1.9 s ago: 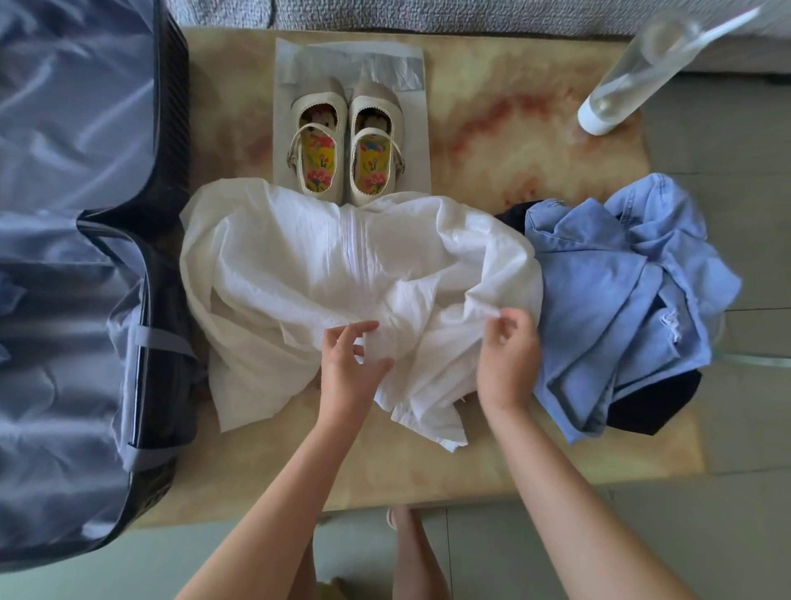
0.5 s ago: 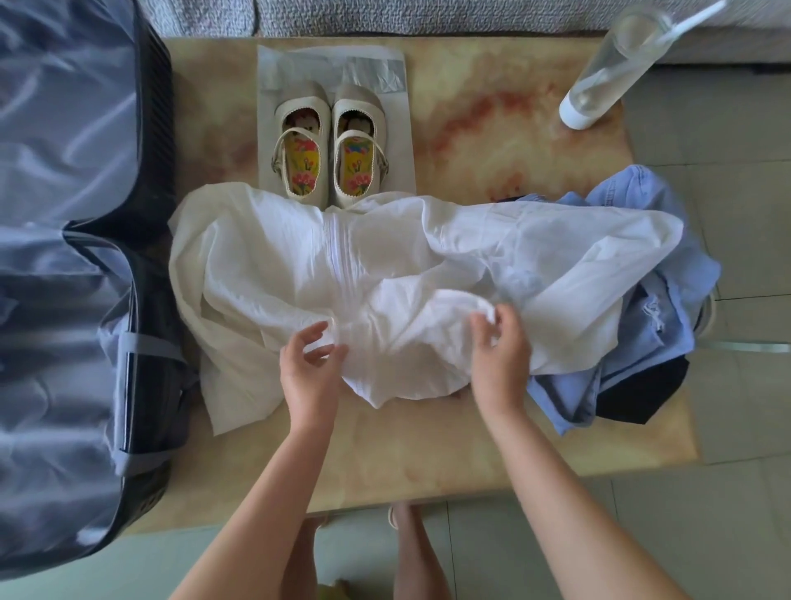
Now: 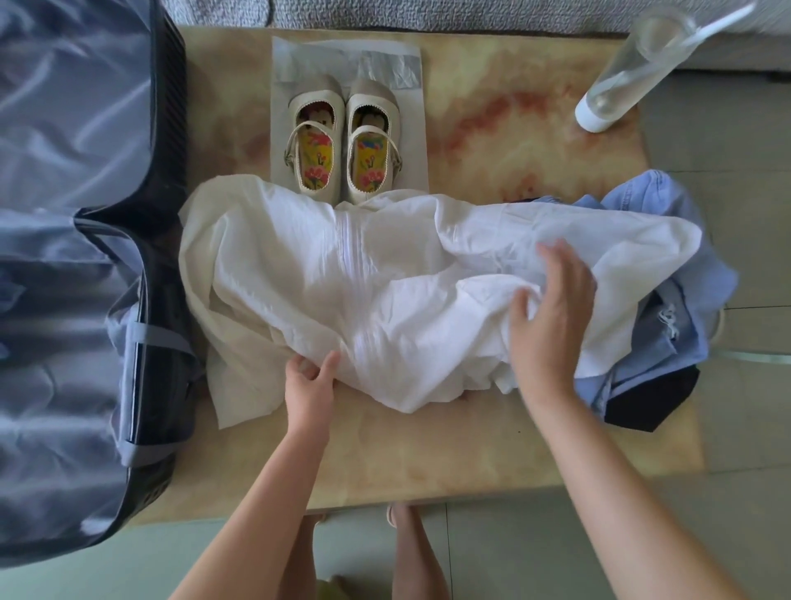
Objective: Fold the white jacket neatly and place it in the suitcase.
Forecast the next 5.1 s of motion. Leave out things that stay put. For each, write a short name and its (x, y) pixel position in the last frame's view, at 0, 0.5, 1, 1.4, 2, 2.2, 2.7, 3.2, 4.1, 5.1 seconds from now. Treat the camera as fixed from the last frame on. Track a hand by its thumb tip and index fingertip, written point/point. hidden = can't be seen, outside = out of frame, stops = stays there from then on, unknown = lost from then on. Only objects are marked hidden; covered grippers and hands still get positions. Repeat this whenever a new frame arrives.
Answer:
white jacket: (389, 297) (376, 294) (354, 317) (351, 319) (352, 319) (349, 318) (353, 320) (356, 317) (347, 339) (348, 348)
left hand: (335, 349)/(315, 346) (306, 337)/(272, 335) (280, 364)/(252, 357) (274, 354)/(260, 350) (283, 322)/(276, 315) (325, 352)/(277, 306) (313, 331)/(307, 326) (341, 311)/(332, 299) (231, 459)/(213, 446) (301, 457)/(283, 402)
right hand: (522, 288)/(536, 250) (368, 382)/(366, 357) (365, 359)/(378, 328) (343, 457)/(363, 361) (385, 400)/(371, 400) (410, 382)/(385, 370) (444, 384)/(403, 361) (384, 380)/(389, 373) (325, 448)/(317, 429) (391, 428)/(398, 370)

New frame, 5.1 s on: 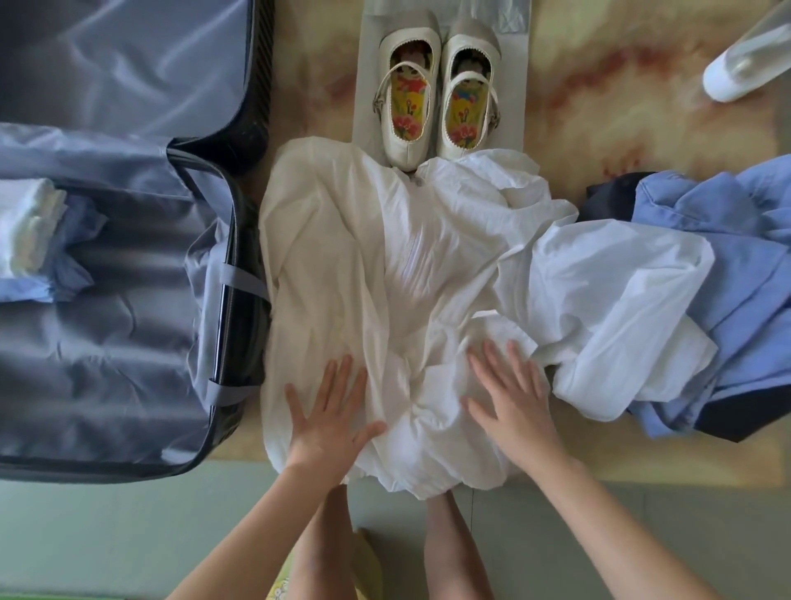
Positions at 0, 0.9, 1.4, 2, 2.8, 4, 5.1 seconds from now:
white jacket: (426, 315) (422, 318) (418, 317) (422, 315) (441, 304) (437, 310) (441, 311)
left hand: (379, 419)/(356, 361) (397, 366)/(393, 335) (411, 346)/(416, 305) (437, 313)/(429, 256) (451, 284)/(419, 225) (394, 330)/(367, 274) (396, 199)/(396, 155)
right hand: (461, 402)/(473, 344) (492, 407)/(482, 399) (492, 366)/(489, 343) (556, 212)/(558, 210) (482, 343)/(498, 305) (434, 383)/(453, 287) (451, 253)/(452, 260)

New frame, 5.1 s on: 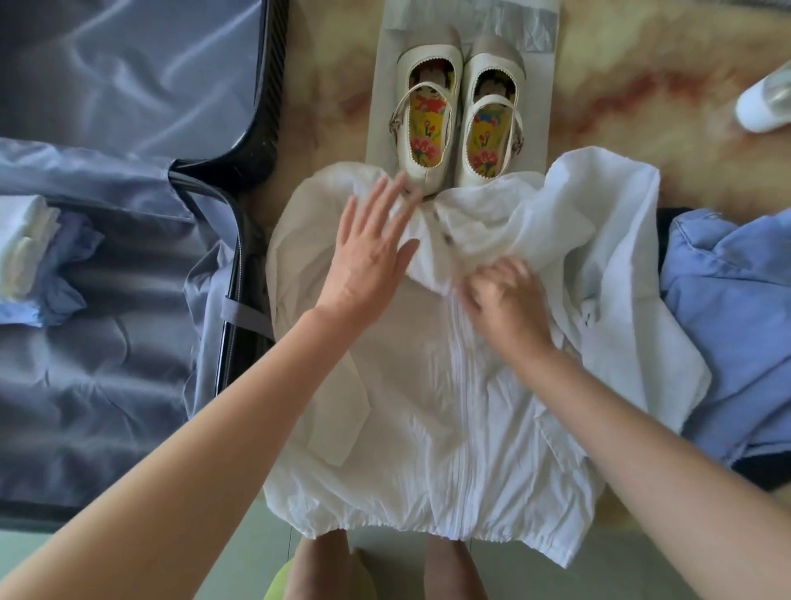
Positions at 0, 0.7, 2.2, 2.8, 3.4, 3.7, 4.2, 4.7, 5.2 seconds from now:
white jacket: (457, 353) (458, 359) (459, 376) (454, 385) (451, 378) (452, 373) (442, 321) (439, 310) (451, 320)
left hand: (414, 233)/(415, 186) (420, 347)/(424, 303) (437, 263)/(404, 272) (357, 331)/(377, 322) (413, 284)/(374, 327) (380, 274)/(377, 287) (387, 134)/(370, 146) (382, 136)/(344, 106) (430, 320)/(427, 256)
right hand: (468, 287)/(470, 296) (513, 203)/(549, 151) (411, 467)/(412, 463) (468, 393)/(472, 391) (477, 322)/(485, 341) (500, 320)/(503, 321) (522, 144)/(516, 152) (535, 131)/(564, 120) (484, 286)/(494, 308)

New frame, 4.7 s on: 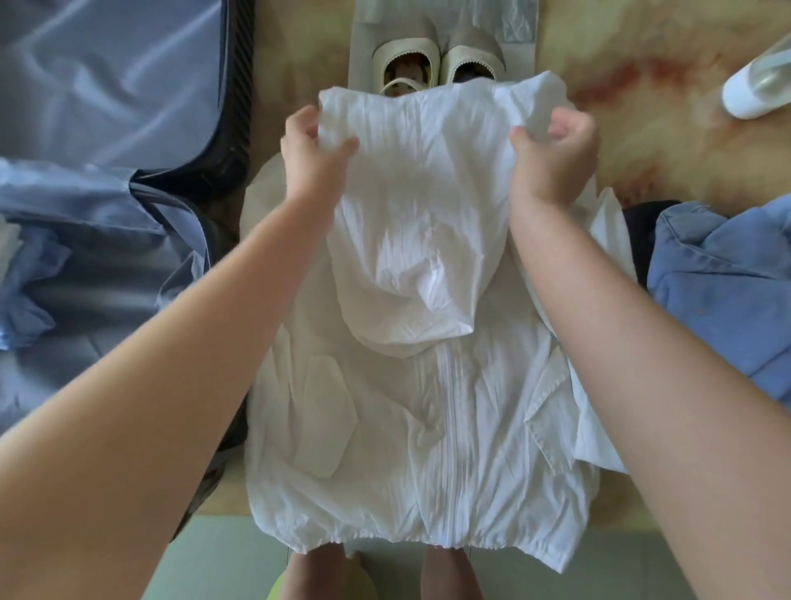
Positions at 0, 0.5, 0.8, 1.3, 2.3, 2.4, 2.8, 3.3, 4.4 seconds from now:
white jacket: (423, 315) (436, 325) (433, 321) (434, 329) (468, 351) (463, 346) (443, 343) (431, 336) (432, 324)
left hand: (355, 137)/(315, 106) (415, 325)/(409, 260) (418, 335)/(422, 274) (420, 318)/(427, 268) (510, 322)/(514, 339) (484, 328)/(483, 330) (469, 350)/(455, 329) (371, 202)/(389, 222) (342, 158)/(341, 151)
right hand: (514, 126)/(544, 114) (469, 289)/(479, 312) (452, 323)/(479, 279) (510, 334)/(536, 288) (521, 367)/(501, 319) (518, 376)/(499, 320) (459, 387)/(451, 320) (571, 218)/(565, 164) (633, 112)/(634, 85)

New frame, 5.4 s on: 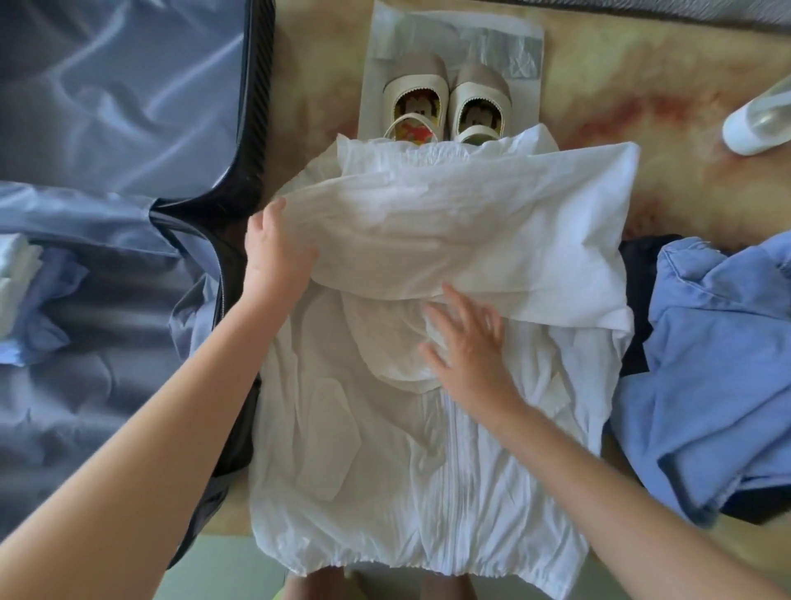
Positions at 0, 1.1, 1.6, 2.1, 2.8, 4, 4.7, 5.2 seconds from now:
white jacket: (439, 353) (448, 361) (452, 360) (449, 371) (454, 379) (443, 359) stops
left hand: (310, 244)/(278, 193) (354, 275)/(329, 255) (349, 326)/(334, 329) (321, 312)/(309, 341) (389, 330)/(422, 339) (283, 156)/(257, 144) (232, 120)/(212, 109) (394, 313)/(382, 244)
right hand: (419, 342)/(422, 309) (330, 338)/(337, 366) (417, 324)/(416, 355) (322, 406)/(336, 364) (392, 408)/(402, 392) (387, 255)/(419, 261) (505, 244)/(503, 248) (519, 180)/(557, 170)

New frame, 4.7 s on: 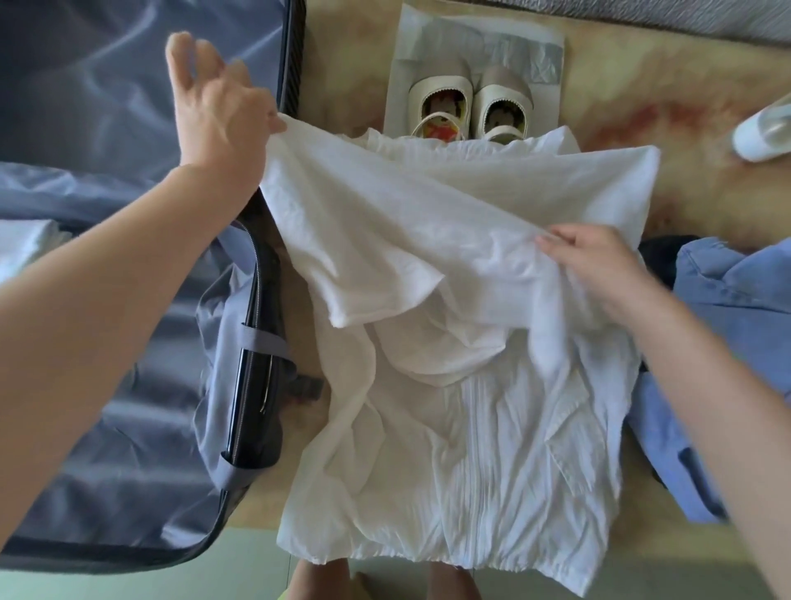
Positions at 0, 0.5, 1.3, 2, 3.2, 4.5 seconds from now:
left hand: (272, 112)/(251, 102) (421, 306)/(410, 238) (328, 310)/(350, 258) (348, 282)/(334, 221) (338, 202)/(317, 156) (345, 169)/(333, 166)
right hand: (533, 240)/(529, 244) (546, 178)/(581, 170) (574, 223)/(597, 201) (524, 259)/(531, 227) (431, 325)/(442, 281) (433, 308)/(439, 275)

